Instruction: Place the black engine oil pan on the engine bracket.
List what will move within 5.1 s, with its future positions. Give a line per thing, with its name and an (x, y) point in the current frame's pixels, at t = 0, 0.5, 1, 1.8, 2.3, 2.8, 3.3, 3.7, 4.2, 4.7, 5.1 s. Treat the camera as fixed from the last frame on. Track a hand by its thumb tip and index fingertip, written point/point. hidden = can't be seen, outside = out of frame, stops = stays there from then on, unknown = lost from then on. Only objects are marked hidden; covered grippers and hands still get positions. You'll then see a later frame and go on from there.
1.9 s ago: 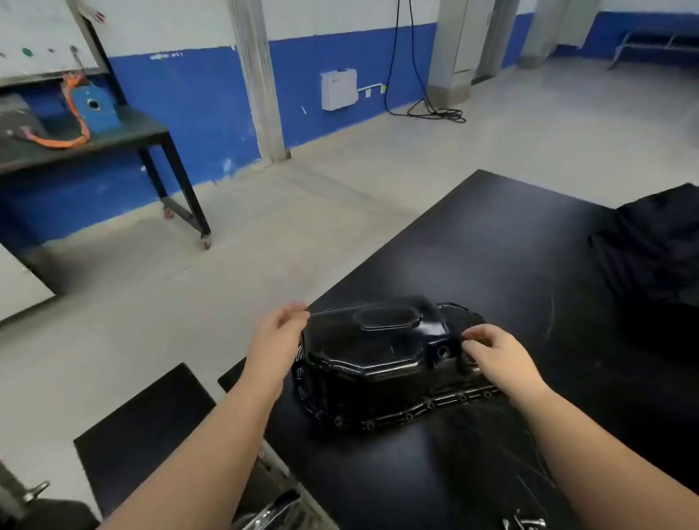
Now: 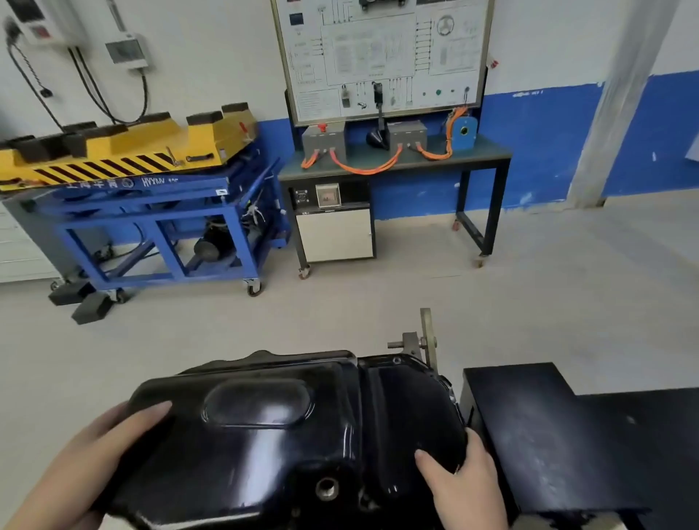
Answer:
black engine oil pan: (300, 443) (292, 446) hidden hidden (270, 437) (267, 446) (261, 446) (267, 434) (269, 427) (263, 432) (258, 442)
right hand: (412, 453)/(440, 428) (400, 474)/(443, 431) unknown

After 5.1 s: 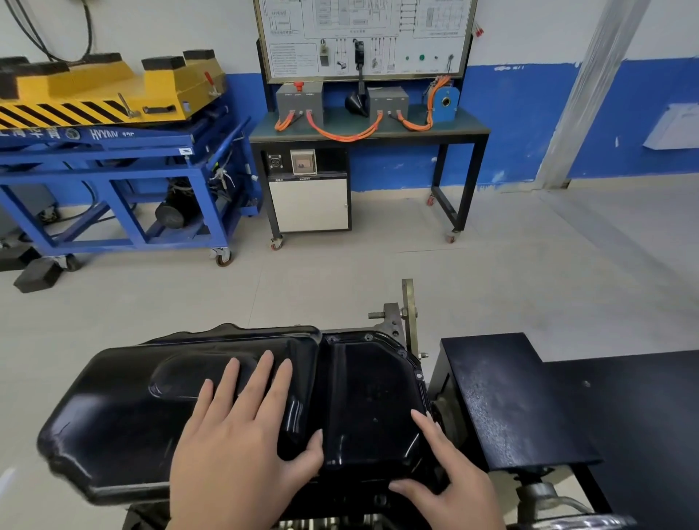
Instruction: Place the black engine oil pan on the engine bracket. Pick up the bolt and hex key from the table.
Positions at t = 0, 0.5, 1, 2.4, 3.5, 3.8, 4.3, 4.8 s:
black engine oil pan: (238, 415) (237, 417) (237, 417) hidden hidden hidden hidden (263, 416)
small silver bolt: hidden hidden hidden hidden hidden outside outside (696, 495)
left hand: (313, 437)/(282, 375) (314, 438)/(278, 380) (310, 437)/(279, 379) outside outside outside outside outside
right hand: (382, 497)/(408, 414) (383, 497)/(409, 415) (381, 496)/(414, 414) outside outside outside outside outside

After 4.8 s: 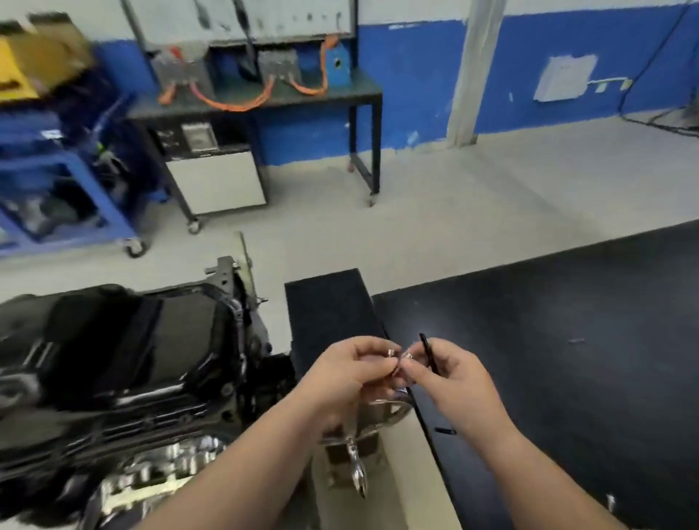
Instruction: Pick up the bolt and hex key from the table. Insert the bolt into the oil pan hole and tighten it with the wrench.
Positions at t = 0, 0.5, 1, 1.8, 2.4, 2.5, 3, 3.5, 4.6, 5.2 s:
black L-shaped hex key: (434, 366) (60, 303) outside outside (3, 214) outside (21, 298) (26, 304) outside outside
small silver bolt: (391, 355) (167, 354) outside outside outside outside outside outside outside outside
left hand: (396, 364)/(403, 355) (5, 344)/outside outside outside outside outside outside outside outside outside/(5, 317)
right hand: (398, 364)/(399, 369) (41, 321)/(16, 321) outside (12, 206)/outside (5, 233)/outside outside (12, 334)/(19, 329) (19, 326)/(31, 329) outside outside

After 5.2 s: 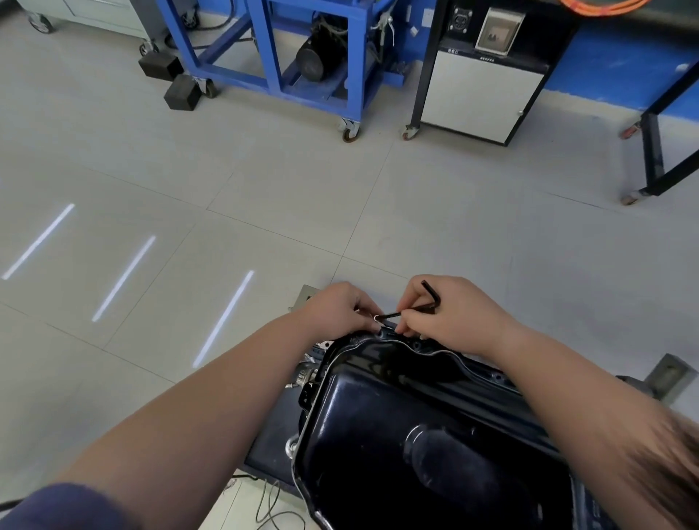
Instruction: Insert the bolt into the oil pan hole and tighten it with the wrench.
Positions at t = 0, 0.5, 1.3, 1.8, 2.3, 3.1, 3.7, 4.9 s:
black L-shaped hex key: (415, 309) (397, 293) (386, 301) (392, 302) (391, 305) (394, 308) (393, 310) (389, 312)
left hand: (378, 327)/(384, 318) (382, 332)/(393, 329) (371, 328)/(368, 329) (377, 333)/(369, 339) (380, 333)/(381, 335) (380, 332)/(372, 339) (382, 330)/(362, 340) (385, 331)/(374, 334)
right hand: (408, 318)/(401, 317) (386, 305)/(383, 305) (378, 308)/(376, 309) (378, 314)/(381, 313) (378, 319)/(366, 315) (380, 322)/(374, 319) (375, 323)/(374, 319) (375, 324)/(388, 324)

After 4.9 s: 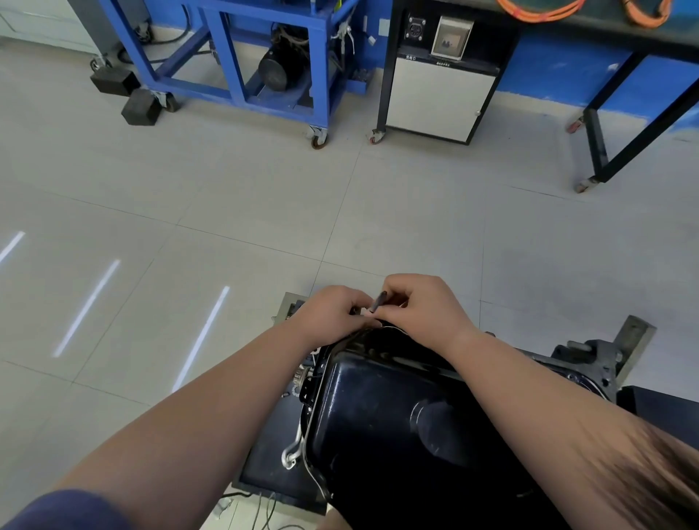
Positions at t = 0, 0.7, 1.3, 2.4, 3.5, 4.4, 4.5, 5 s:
black L-shaped hex key: (380, 301) (378, 297) (387, 309) (385, 298) (382, 302) (380, 292) (379, 290) (380, 285)
left hand: (377, 320)/(367, 324) (382, 321)/(382, 321) (377, 318)/(379, 325) (383, 320)/(379, 324) (380, 318)/(373, 323) (386, 317)/(369, 315) (382, 315)/(368, 316) (381, 314)/(374, 313)
right hand: (368, 313)/(380, 311) (373, 314)/(363, 308) (371, 316)/(357, 312) (368, 313)/(365, 311) (367, 314)/(373, 308) (369, 307)/(379, 303) (371, 303)/(365, 295) (372, 302)/(360, 291)

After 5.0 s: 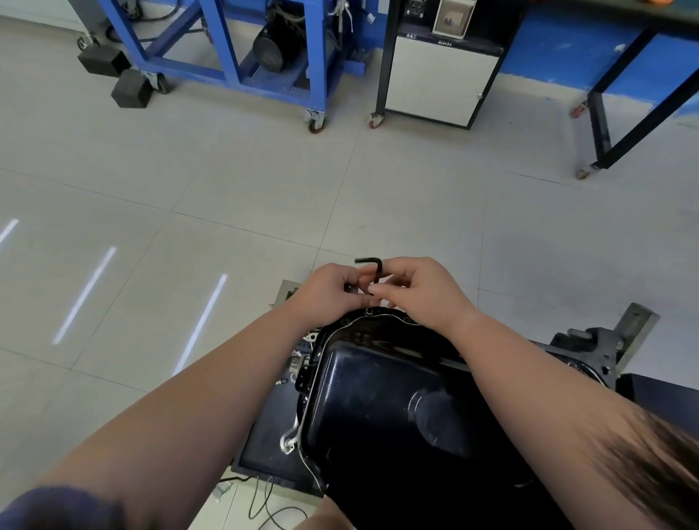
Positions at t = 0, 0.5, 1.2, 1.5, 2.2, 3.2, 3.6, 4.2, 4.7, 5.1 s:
black L-shaped hex key: (378, 272) (380, 274) (382, 281) (382, 275) (382, 280) (369, 274) (380, 266) (397, 253) outside outside
left hand: (379, 302)/(371, 301) (382, 302)/(375, 302) (381, 308)/(367, 309) (382, 308)/(375, 307) (379, 305)/(368, 299) (375, 306)/(366, 309) (375, 305)/(366, 313) (394, 281)/(377, 291) (599, 312)/(663, 314) outside
right hand: (369, 289)/(358, 278) (372, 289)/(360, 285) (366, 294)/(378, 291) (369, 294)/(367, 291) (367, 296)/(367, 288) (348, 269)/(385, 286) (352, 257)/(386, 287) (383, 247)/(399, 275) outside outside

